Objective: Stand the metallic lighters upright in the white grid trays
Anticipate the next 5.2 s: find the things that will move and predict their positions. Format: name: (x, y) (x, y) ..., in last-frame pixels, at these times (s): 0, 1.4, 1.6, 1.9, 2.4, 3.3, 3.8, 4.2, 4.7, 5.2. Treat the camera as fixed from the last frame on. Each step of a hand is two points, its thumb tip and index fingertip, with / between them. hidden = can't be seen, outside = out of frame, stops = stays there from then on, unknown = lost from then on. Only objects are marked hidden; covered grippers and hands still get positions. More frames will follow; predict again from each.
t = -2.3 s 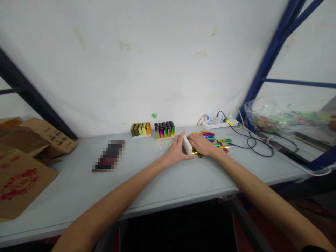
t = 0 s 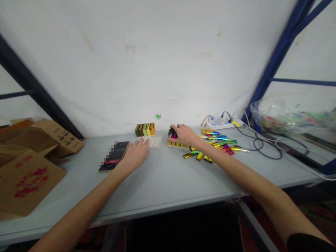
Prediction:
white grid tray: (178, 145) (196, 136) (197, 137) (196, 137) (195, 139) (197, 140) (197, 140) (194, 138) (197, 141) (197, 140)
bunch of metallic lighters: (177, 138) (203, 135) (204, 137) (205, 140) (206, 141) (210, 139) (211, 139) (210, 139) hidden hidden
left hand: (148, 149)/(149, 141) (204, 145)/(196, 124) (204, 146)/(196, 126) (205, 147)/(198, 128) (205, 148)/(199, 129) (206, 149)/(200, 131) (206, 149)/(199, 130) (203, 146)/(196, 129) (205, 150)/(199, 131) (206, 151)/(199, 130)

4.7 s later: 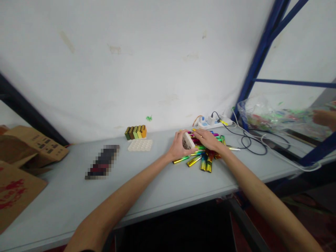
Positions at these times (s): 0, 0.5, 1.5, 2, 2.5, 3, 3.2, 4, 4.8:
white grid tray: (188, 141) (188, 141) (188, 142) (189, 141) (181, 139) (181, 140) (177, 137) (153, 160) (153, 153)
left hand: (197, 151)/(190, 132) (197, 151)/(190, 131) (196, 151)/(191, 131) (197, 150)/(191, 131) (188, 147)/(187, 130) (190, 146)/(186, 131) (183, 141)/(180, 128) (154, 171)/(152, 156) (156, 157)/(148, 152)
right hand: (194, 133)/(192, 137) (191, 140)/(185, 138) (190, 142)/(187, 143) (189, 142)/(186, 142) (191, 142)/(187, 141) (186, 147)/(182, 143) (186, 147)/(181, 142) (179, 131)/(179, 131) (185, 137)/(186, 135)

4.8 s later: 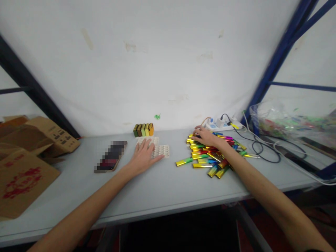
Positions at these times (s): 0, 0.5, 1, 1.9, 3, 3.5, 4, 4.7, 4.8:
white grid tray: (148, 141) (152, 139) (164, 138) stops
white grid tray: (159, 151) (155, 149) (166, 147) (165, 149) (159, 162) (176, 159) (173, 159) (179, 158) (179, 158)
magenta and gold metallic lighter: hidden hidden hidden (203, 130) (195, 131) (191, 132) (193, 131) (191, 138) (191, 138)
left hand: (163, 156)/(155, 150) (159, 154)/(159, 147) (170, 152)/(170, 145) (164, 155)/(165, 149) (154, 171)/(157, 158) (174, 168)/(174, 155) (167, 169)/(169, 150) (173, 168)/(171, 154) (173, 168)/(171, 154)
right hand: (192, 138)/(193, 135) (191, 139)/(194, 137) (195, 139)/(197, 139) (201, 122)/(197, 123) (189, 132)/(191, 134) (189, 130)/(187, 136) (189, 129)/(187, 137) (184, 138)/(191, 145) (184, 139)/(191, 146)

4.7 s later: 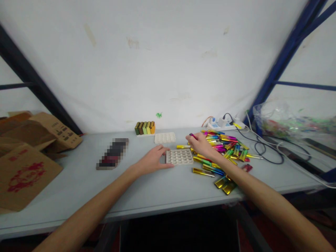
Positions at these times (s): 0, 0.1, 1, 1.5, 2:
magenta and gold metallic lighter: (193, 137) (192, 137) (170, 145) stops
right hand: (185, 137)/(192, 144) (185, 137)/(192, 145) (169, 145)/(172, 147) (172, 139)/(172, 137) (243, 178)/(230, 170)

